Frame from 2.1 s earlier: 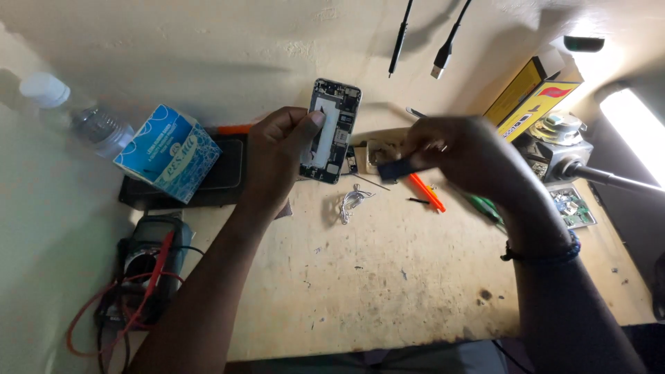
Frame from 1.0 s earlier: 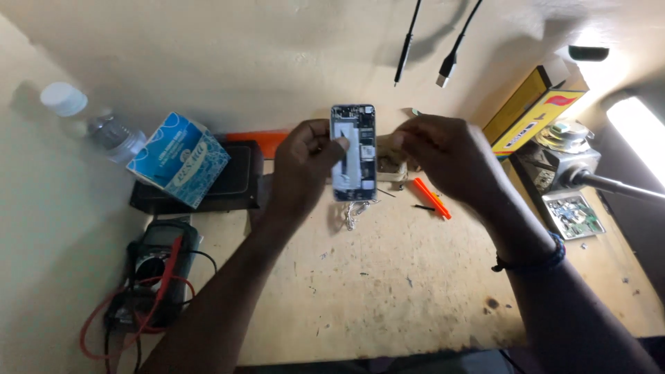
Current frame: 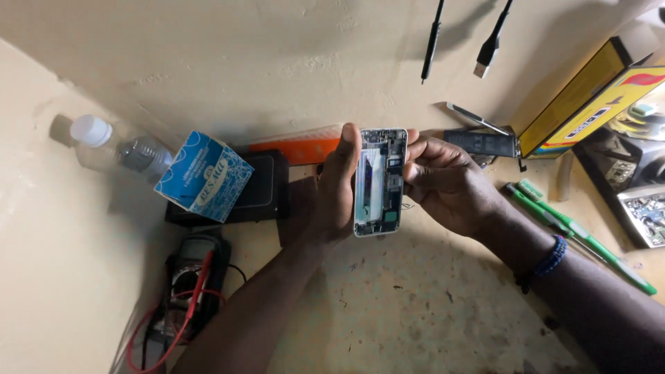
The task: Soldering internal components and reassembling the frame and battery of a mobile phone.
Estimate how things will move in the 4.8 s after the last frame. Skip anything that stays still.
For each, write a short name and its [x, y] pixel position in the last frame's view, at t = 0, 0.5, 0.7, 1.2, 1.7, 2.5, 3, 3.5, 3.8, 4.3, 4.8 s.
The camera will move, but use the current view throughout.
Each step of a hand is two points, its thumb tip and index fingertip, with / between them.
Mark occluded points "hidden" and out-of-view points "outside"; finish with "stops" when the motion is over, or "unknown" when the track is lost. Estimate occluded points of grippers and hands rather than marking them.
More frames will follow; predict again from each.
opened phone chassis: [379, 182] [383, 175] [382, 177] [382, 179] [381, 180] [382, 176] [378, 169] [370, 165] [371, 161] [380, 143] [379, 143]
left hand: [370, 136]/[384, 167] [359, 135]/[388, 151] [352, 134]/[389, 145] [349, 136]/[401, 136] [346, 135]/[407, 137] [339, 136]/[402, 132] [333, 134]/[365, 176] [327, 132]/[357, 173] [331, 128]/[354, 172] [348, 135]/[365, 153] [348, 138]/[368, 163]
right hand: [403, 166]/[397, 157] [404, 162]/[396, 153] [405, 163]/[394, 154] [403, 165]/[392, 156] [405, 171]/[395, 161] [407, 167]/[398, 159] [404, 164]/[393, 149] [392, 185]/[375, 146] [392, 182]/[375, 145] [402, 166]/[385, 129] [401, 163]/[379, 126]

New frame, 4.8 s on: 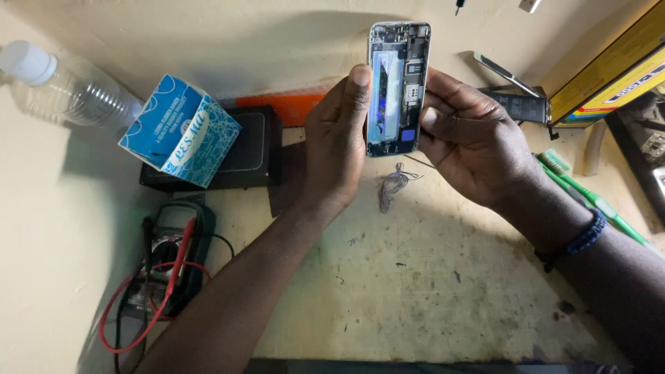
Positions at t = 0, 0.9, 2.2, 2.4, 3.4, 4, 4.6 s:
opened phone chassis: [397, 89] [397, 88] [400, 88] [400, 88] [407, 102] [415, 100] [416, 101]
left hand: [361, 78]/[382, 114] [361, 76]/[375, 118] [360, 75]/[358, 123] [361, 75]/[360, 124] [374, 90]/[413, 122] [390, 93]/[408, 131] [393, 97]/[413, 127]
right hand: [421, 116]/[396, 71] [425, 116]/[402, 67] [426, 122]/[398, 64] [426, 115]/[401, 65] [403, 128]/[408, 123] [402, 128]/[405, 131] [406, 126]/[405, 132]

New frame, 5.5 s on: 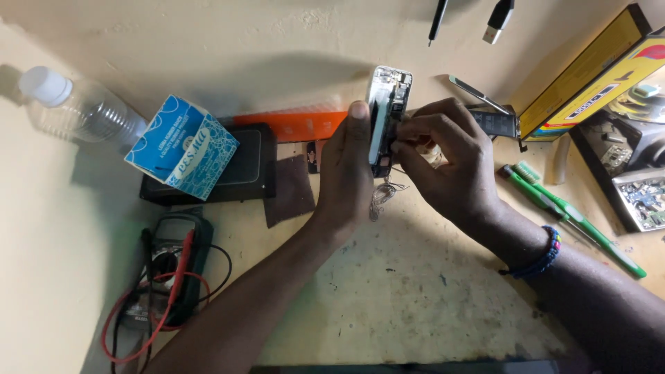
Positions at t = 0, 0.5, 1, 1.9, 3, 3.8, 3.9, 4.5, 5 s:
opened phone chassis: [388, 119] [379, 119] [365, 114] [396, 118] [398, 117] [435, 210] [449, 217] [432, 261] [432, 261]
green toothbrush: [577, 216] [577, 216] [577, 216] [577, 216] [577, 216] [577, 216] [577, 216] [568, 204] [562, 185]
left hand: [365, 107]/[400, 114] [350, 100]/[397, 106] [329, 97]/[380, 97] [346, 100]/[422, 107] [347, 107]/[413, 107] [424, 182]/[423, 139] [437, 195]/[446, 154] [437, 191]/[431, 180] [159, 17]/[192, 63]
right hand: [395, 140]/[401, 129] [392, 143]/[399, 138] [384, 157]/[387, 157] [414, 150]/[416, 148] [400, 159]/[391, 150] [539, 164]/[555, 168] [549, 167]/[561, 170] [521, 173]/[524, 158] [534, 163]/[531, 143]

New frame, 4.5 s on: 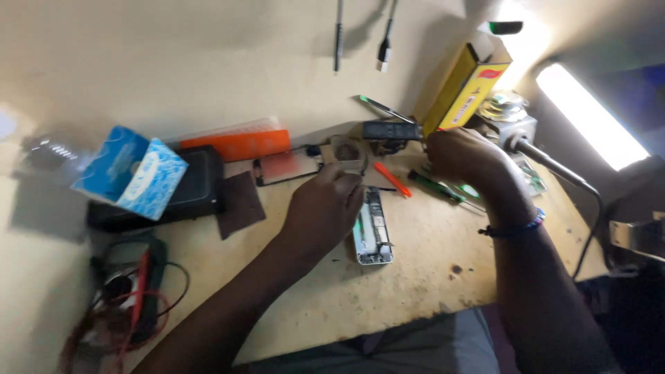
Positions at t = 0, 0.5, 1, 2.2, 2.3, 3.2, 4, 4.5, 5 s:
clear plastic bottle with white cap: [44, 154] [44, 154] hidden [212, 117] [222, 108] [281, 131] [277, 146] stops
green toothbrush: [468, 190] [452, 174] [329, 159] [294, 157] [306, 156] [376, 145] [376, 164] stops
left hand: [363, 188]/[358, 180] [116, 63]/[144, 95] [20, 132]/outside [189, 108]/[146, 32] [249, 122]/[169, 43] [282, 156]/[277, 102] [273, 160]/[283, 118] [271, 159]/[287, 117] [276, 156]/[285, 115]
right hand: [432, 169]/[433, 158] [433, 159]/[430, 144] [305, 140]/[300, 136] [264, 177]/[263, 141] [274, 171]/[303, 150] [378, 151]/[357, 144] [377, 166]/[363, 160] stops

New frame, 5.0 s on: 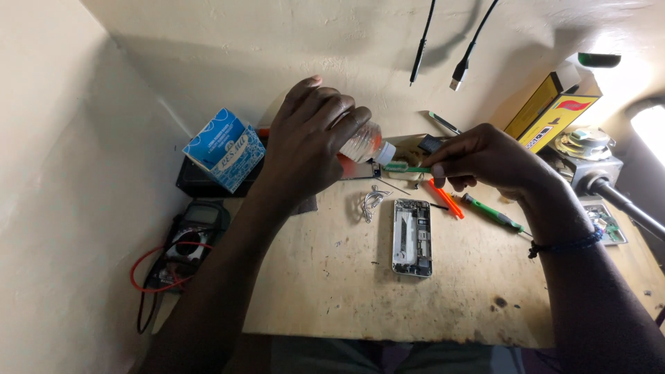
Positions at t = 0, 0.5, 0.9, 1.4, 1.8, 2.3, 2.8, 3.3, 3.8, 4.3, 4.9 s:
left hand: [348, 148]/[365, 110] [354, 147]/[367, 112] [354, 141]/[367, 109] [356, 137]/[366, 107] [358, 142]/[367, 106] [355, 134]/[369, 103] [358, 134]/[370, 103] [355, 133]/[370, 103] [357, 132]/[369, 104] [366, 140]/[370, 104] [370, 148]/[369, 104]

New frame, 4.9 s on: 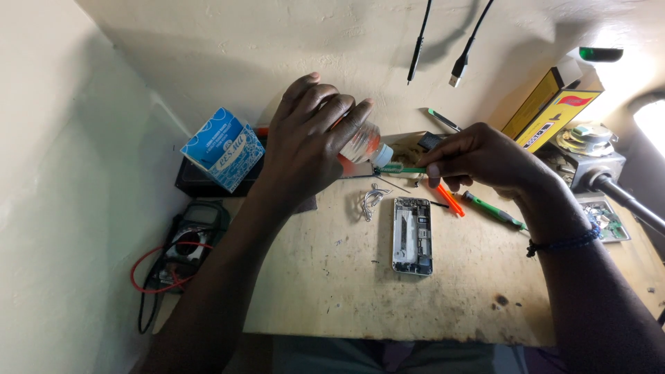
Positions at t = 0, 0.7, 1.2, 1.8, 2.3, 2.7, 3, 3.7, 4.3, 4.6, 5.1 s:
clear plastic bottle with white cap: [352, 135] [353, 137] [334, 119] [308, 181] [297, 189] [300, 196] [294, 191] stops
green toothbrush: [435, 170] [436, 170] [439, 170] [461, 195] [451, 203] [451, 208] [451, 209] [437, 208] [445, 197] [441, 209] [450, 180]
left hand: [368, 146]/[366, 102] [349, 133]/[365, 100] [363, 138]/[331, 80] [318, 207]/[326, 155] [285, 201]/[312, 170] [294, 210]/[323, 166] [354, 272]/[386, 230] [404, 276]/[414, 188] [401, 275]/[407, 183] stops
right hand: [430, 173]/[418, 165] [431, 173]/[420, 169] [441, 171]/[423, 163] [468, 204]/[451, 196] [463, 202]/[444, 208] [459, 216]/[443, 209] [455, 206]/[442, 212] [433, 219]/[425, 218] [440, 199]/[431, 202] [437, 213]/[429, 215] [455, 179]/[445, 176]

